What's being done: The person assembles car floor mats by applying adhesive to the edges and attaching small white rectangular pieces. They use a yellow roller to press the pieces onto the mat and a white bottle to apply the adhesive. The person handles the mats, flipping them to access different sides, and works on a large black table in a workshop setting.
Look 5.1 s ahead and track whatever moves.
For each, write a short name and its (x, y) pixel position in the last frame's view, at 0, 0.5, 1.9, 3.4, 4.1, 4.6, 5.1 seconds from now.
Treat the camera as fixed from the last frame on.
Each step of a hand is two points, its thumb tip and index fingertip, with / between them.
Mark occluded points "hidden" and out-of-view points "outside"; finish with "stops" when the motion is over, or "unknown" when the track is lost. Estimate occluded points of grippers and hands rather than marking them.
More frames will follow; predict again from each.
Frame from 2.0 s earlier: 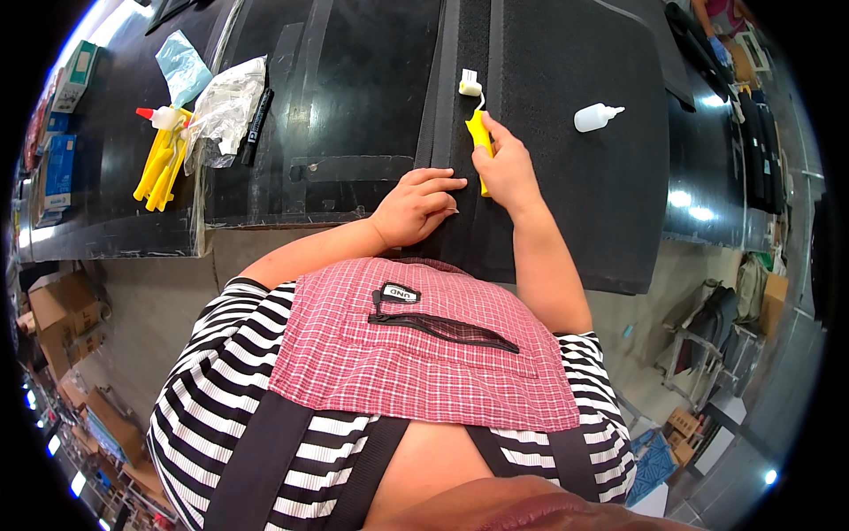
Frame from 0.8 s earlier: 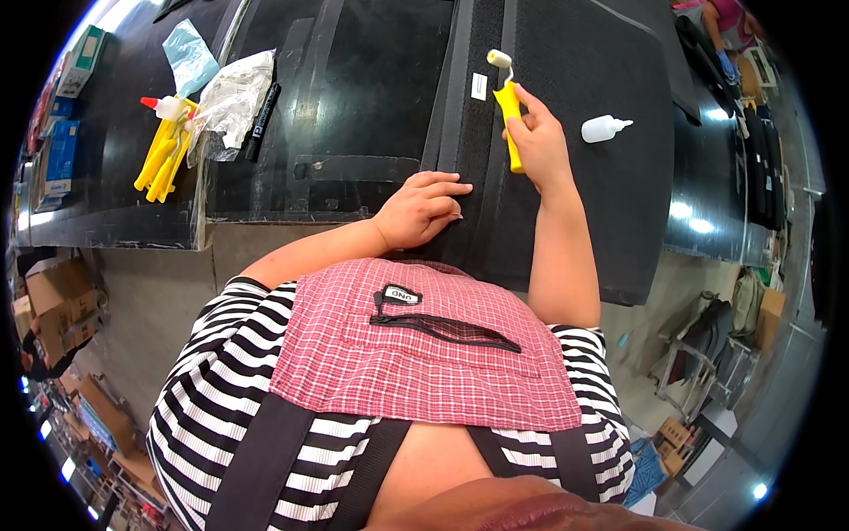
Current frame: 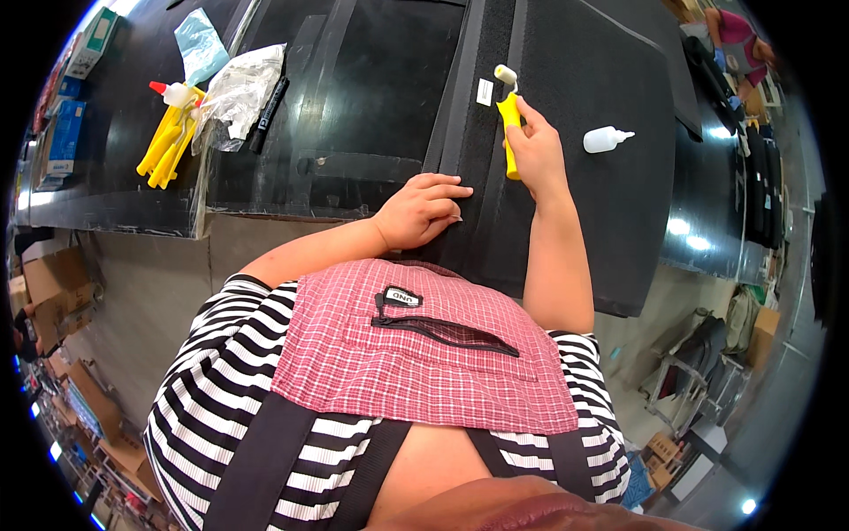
yellow-handled roller: (509, 115) (498, 109) (376, 136) stops
small white glue bottle: (605, 139) (605, 139) (585, 113) (565, 85) (566, 89) (566, 96) (576, 94)
left hand: (453, 219)/(456, 214) (453, 220)/(456, 214) (395, 165)/(396, 167) stops
right hand: (508, 125)/(515, 99) (499, 119)/(507, 95) (580, 114)/(583, 114) (550, 76)/(547, 79) (550, 80)/(547, 81) (552, 87)/(548, 87) (564, 82)/(559, 84)

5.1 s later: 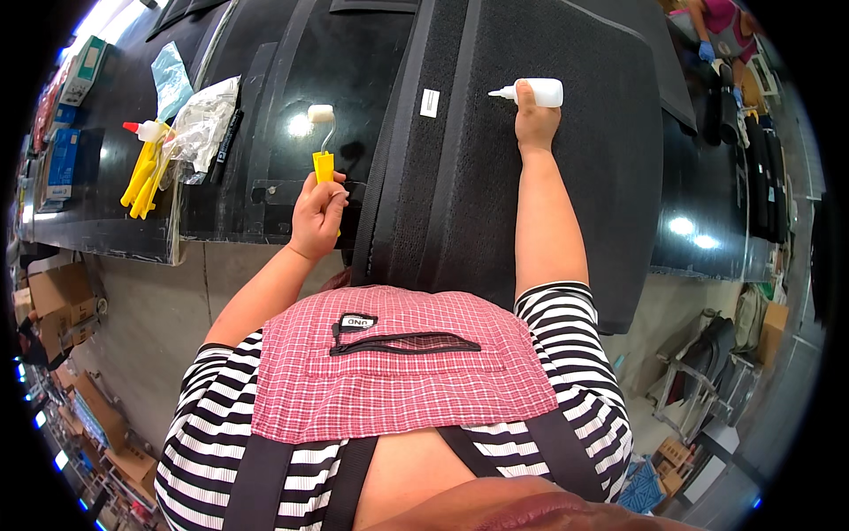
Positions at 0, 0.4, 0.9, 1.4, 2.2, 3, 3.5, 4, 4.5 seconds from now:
small white glue bottle: (533, 93) (531, 92) (529, 97) (533, 100) (532, 94) (529, 91) (528, 93) (555, 99) (582, 141)
right hand: (522, 82)/(521, 84) (519, 82)/(518, 84) (518, 90)/(515, 90) (520, 92)/(515, 91) (521, 85)/(518, 86) (518, 80)/(515, 83) (516, 84)/(513, 85) (551, 88)/(541, 89) (594, 151)/(583, 139)

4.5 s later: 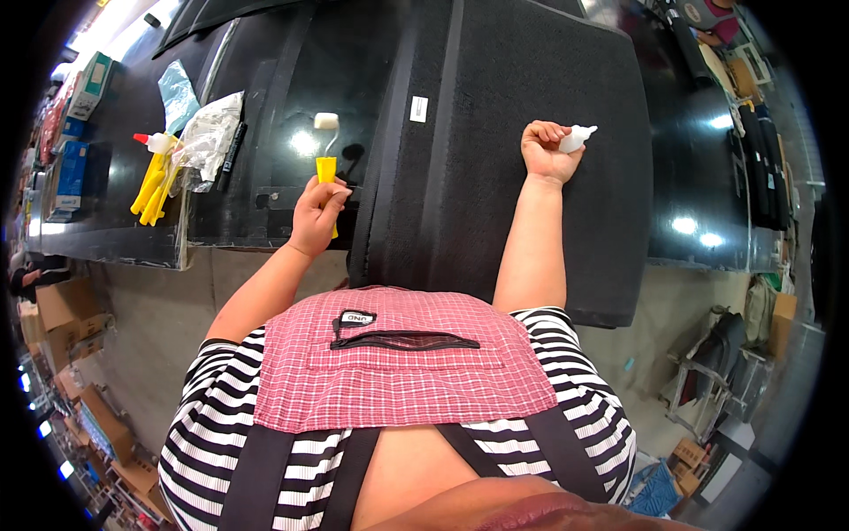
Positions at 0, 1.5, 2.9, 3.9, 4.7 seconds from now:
yellow-handled roller: (326, 170) (406, 129) (365, 157) (364, 156) (479, 146)
small white rectangular label: hidden (442, 158) (469, 106) stops
left hand: (345, 192)/(347, 192) (434, 160)/(432, 157) (377, 188)/(384, 165) (374, 187)/(384, 167) (440, 240)/(459, 219)
right hand: (583, 147)/(570, 135) (449, 164)/(452, 149) (476, 97)/(480, 100) (480, 133)/(481, 129) (475, 170)/(483, 140)

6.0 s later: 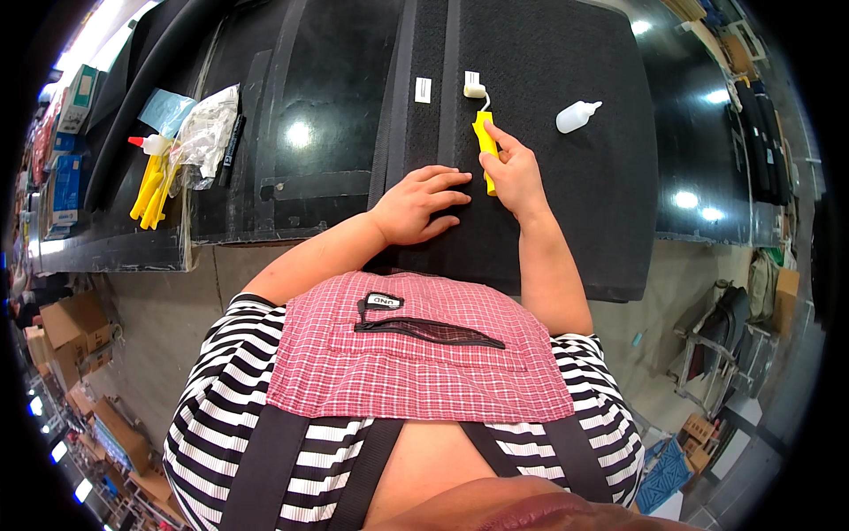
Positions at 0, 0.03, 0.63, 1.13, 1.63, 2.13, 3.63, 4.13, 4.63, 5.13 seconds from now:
yellow-handled roller: (484, 134) (484, 134) (492, 115) (488, 111) (487, 101) (495, 108) (489, 125) (486, 131) (484, 131) (499, 116)
right hand: (483, 153)/(487, 124) (483, 153)/(487, 125) (493, 134)/(493, 111) (490, 126)/(491, 101) (491, 114)/(492, 90) (497, 124)/(497, 98) (488, 143)/(490, 119) (486, 151)/(486, 126) (486, 153)/(486, 129) (498, 139)/(500, 108)

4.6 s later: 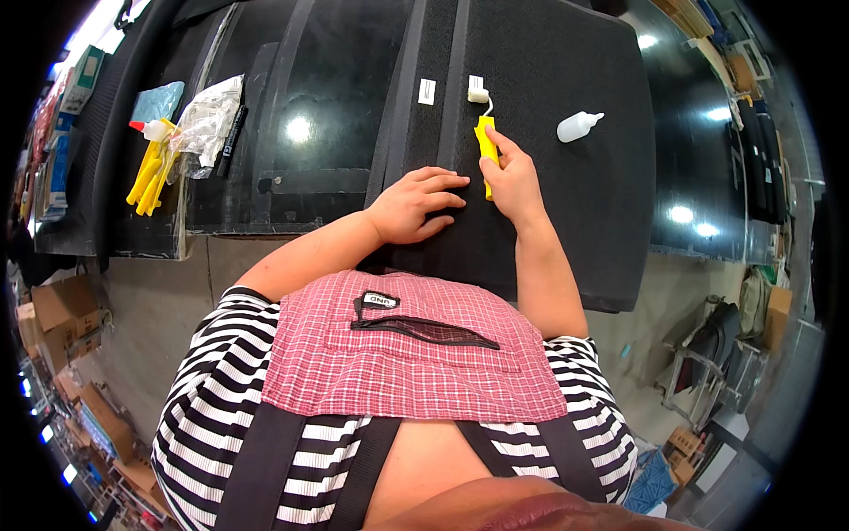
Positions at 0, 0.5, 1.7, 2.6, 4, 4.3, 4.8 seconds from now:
yellow-handled roller: (486, 137) (502, 122) (501, 123) (490, 111) (324, 200) (283, 198) (253, 134)
small white glue bottle: (577, 126) (577, 126) (577, 126) (577, 126) (582, 122) (452, 110) (273, 144)
left hand: (448, 220)/(461, 204) (447, 220)/(460, 204) (475, 158)/(469, 136) (480, 140)/(479, 118) (343, 213)/(338, 202) (298, 209)/(290, 200) (265, 150)/(249, 137)
right hand: (486, 158)/(488, 135) (500, 146)/(503, 114) (501, 146)/(502, 119) (492, 128)/(492, 106) (564, 121)/(589, 116) (441, 114)/(452, 104) (277, 153)/(286, 140)

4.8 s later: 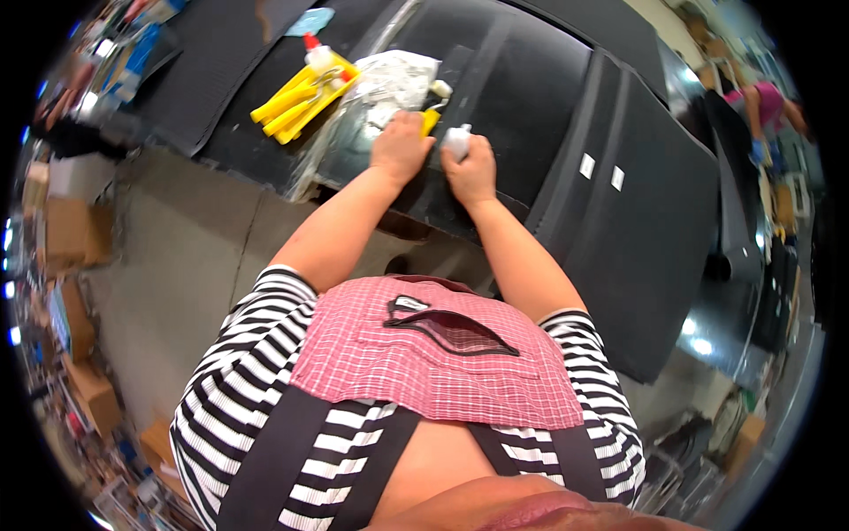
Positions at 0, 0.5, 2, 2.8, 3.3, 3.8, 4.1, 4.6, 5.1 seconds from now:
small white rectangular label: (617, 178) (617, 178) (614, 166) outside outside stops
stack of black car floor mats: (635, 219) (635, 219) (641, 235) (684, 63) (624, 53) stops
left hand: (430, 140)/(418, 120) (406, 159)/(398, 139) (567, 227)/(566, 198) (651, 9)/outside (563, 91)/(559, 72) (576, 238)/(594, 225) (578, 232)/(592, 220) stops
right hand: (445, 150)/(457, 143) (476, 183)/(501, 156) (693, 306)/(689, 300) (766, 155)/(767, 155) (649, 191)/(652, 182) (617, 252)/(627, 237) (612, 264)/(622, 248) (605, 297)/(618, 280) (579, 344)/(595, 330)

